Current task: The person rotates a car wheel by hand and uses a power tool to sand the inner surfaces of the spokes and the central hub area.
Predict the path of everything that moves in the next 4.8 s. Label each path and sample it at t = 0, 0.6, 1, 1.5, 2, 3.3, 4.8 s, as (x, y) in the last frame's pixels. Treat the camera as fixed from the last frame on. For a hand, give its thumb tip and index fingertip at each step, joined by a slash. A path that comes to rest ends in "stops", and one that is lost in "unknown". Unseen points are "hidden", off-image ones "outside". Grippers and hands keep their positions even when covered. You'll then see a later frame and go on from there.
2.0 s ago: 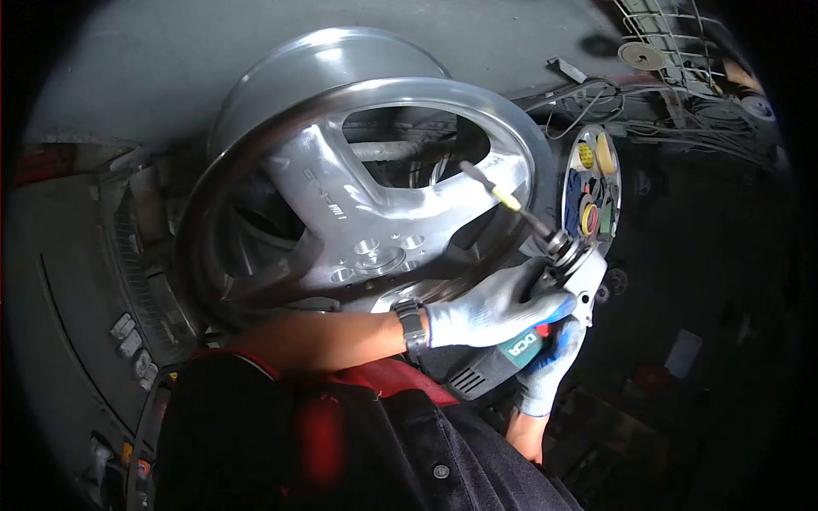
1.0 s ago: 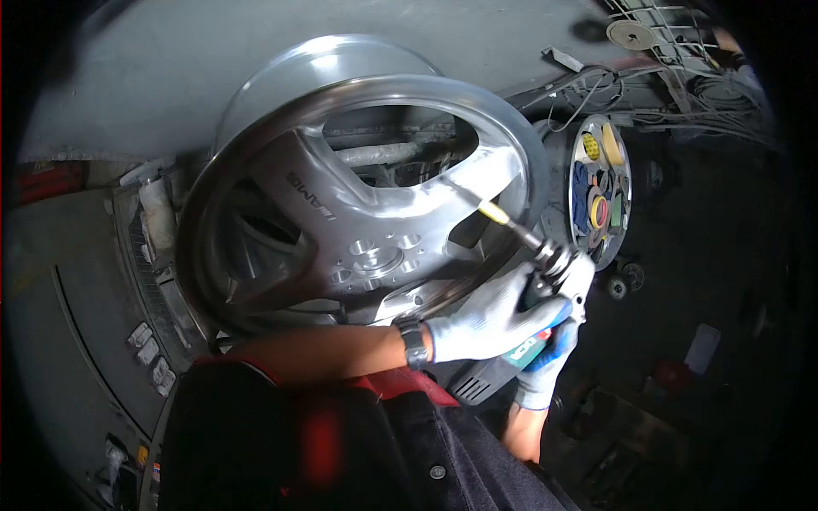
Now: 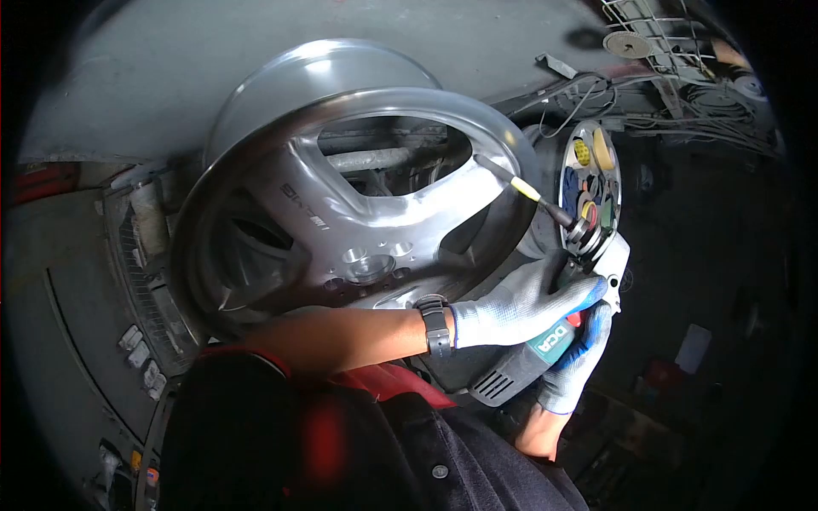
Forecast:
teal and silver angle grinder with sanding bit: (570, 304) (566, 305) (559, 307) (562, 307) (557, 317) (554, 310) (563, 300)
left hand: (587, 289)/(579, 270) (585, 292)/(581, 270) (578, 287)/(572, 268) (584, 283)/(582, 269) (581, 296)/(581, 275) (570, 287)/(561, 267) (579, 273)/(565, 262)
right hand: (602, 303)/(593, 274) (587, 305)/(596, 270) (585, 302)/(595, 266) (582, 302)/(595, 270) (577, 310)/(593, 273) (578, 299)/(582, 266) (587, 293)/(580, 262)

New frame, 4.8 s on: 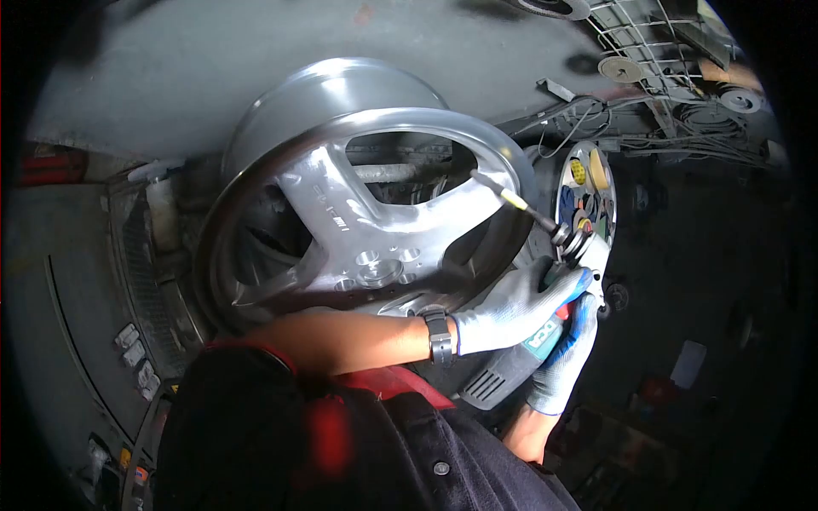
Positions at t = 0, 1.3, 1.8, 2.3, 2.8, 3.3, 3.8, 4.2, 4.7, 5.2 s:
teal and silver angle grinder with sanding bit: (557, 304) (525, 322) (542, 314) (541, 317) (544, 321) (555, 313) (545, 317) (558, 306) (562, 304) (516, 328)
left hand: (572, 278)/(559, 270) (539, 298)/(536, 281) (558, 289)/(551, 277) (557, 296)/(549, 277) (560, 300)/(555, 282) (572, 297)/(563, 284) (561, 298)/(563, 281) (556, 304)/(570, 270) (583, 284)/(566, 270) (525, 303)/(535, 288)
right hand: (580, 297)/(574, 270) (541, 316)/(552, 282) (563, 305)/(566, 276) (561, 312)/(566, 282) (563, 315)/(568, 285) (581, 309)/(577, 283) (565, 312)/(576, 281) (583, 295)/(582, 266) (587, 289)/(586, 260) (522, 326)/(544, 292)

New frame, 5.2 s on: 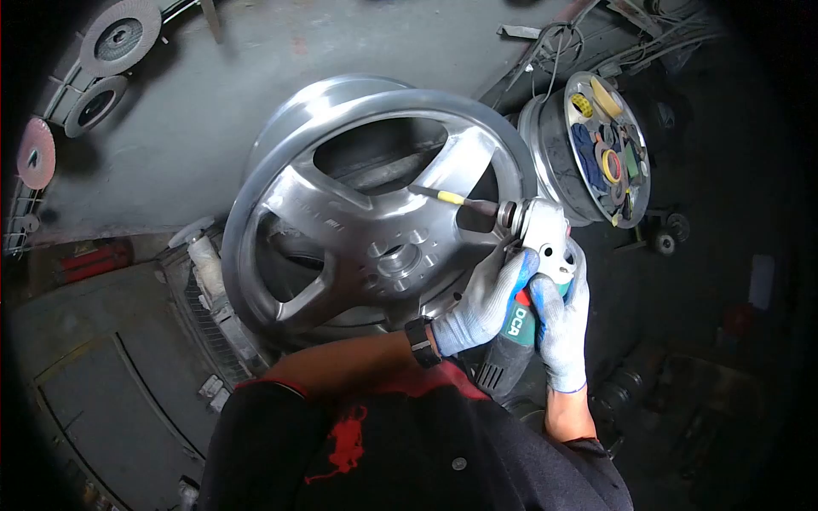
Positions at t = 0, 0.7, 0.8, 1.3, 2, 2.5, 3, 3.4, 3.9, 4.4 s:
teal and silver angle grinder with sanding bit: (529, 281) (527, 327) (504, 324) (484, 304) (470, 309) (464, 310) (457, 312) (464, 308) (492, 291) (466, 306)
left hand: (527, 251)/(542, 234) (533, 322)/(548, 284) (505, 329)/(519, 284) (475, 343)/(502, 302) (458, 348)/(484, 300) (450, 351)/(484, 292) (450, 352)/(480, 294) (452, 352)/(478, 298) (478, 337)/(504, 295) (457, 349)/(485, 293)
right hand: (531, 277)/(552, 234) (484, 343)/(528, 297) (463, 354)/(513, 290) (453, 332)/(507, 271) (449, 339)/(493, 280) (440, 346)/(486, 278) (436, 351)/(480, 280) (431, 344)/(477, 275) (450, 329)/(510, 264) (442, 345)/(483, 273)

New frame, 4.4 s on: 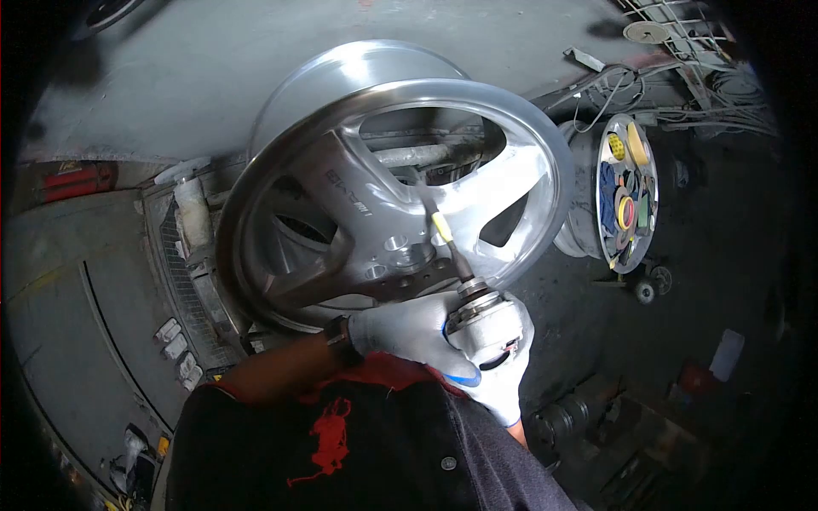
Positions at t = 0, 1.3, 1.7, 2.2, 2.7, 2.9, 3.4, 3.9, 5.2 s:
teal and silver angle grinder with sanding bit: (486, 330) (459, 341) (452, 345) (458, 346) (460, 347) (440, 355) (452, 353) (464, 354) (444, 350)
left hand: (473, 375)/(506, 321) (441, 384)/(482, 318) (432, 389)/(479, 318) (431, 389)/(482, 322) (440, 389)/(486, 334) (422, 401)/(471, 326) (438, 394)/(481, 337) (448, 392)/(485, 333) (425, 393)/(443, 316)
right hand: (452, 364)/(505, 298) (421, 359)/(470, 306) (420, 365)/(472, 311) (427, 359)/(468, 316) (430, 360)/(478, 322) (414, 367)/(446, 319) (424, 359)/(455, 319) (437, 356)/(476, 328) (443, 385)/(491, 322)

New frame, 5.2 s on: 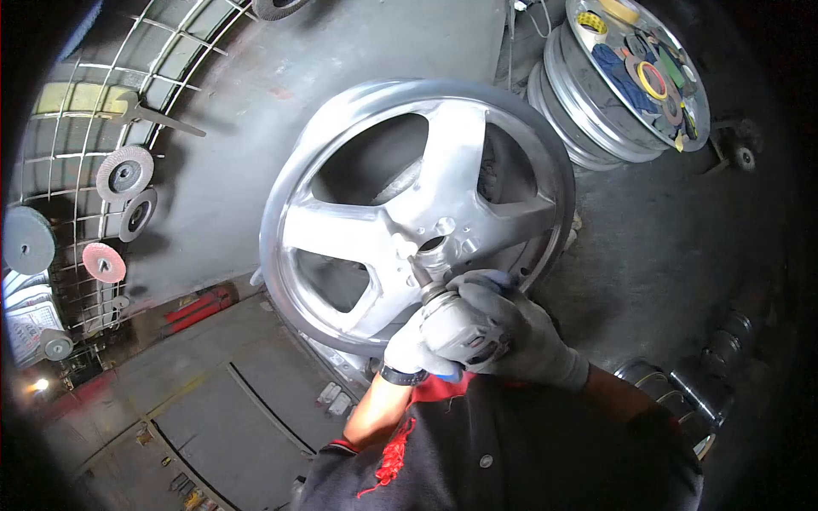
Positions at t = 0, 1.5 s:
teal and silver angle grinder with sanding bit: (460, 328) (534, 391)
silver five-spoke alloy wheel: (419, 220) (422, 203)
left hand: (460, 374)/(474, 295) (325, 328)/(313, 323)
right hand: (467, 363)/(469, 288) (507, 423)/(549, 363)

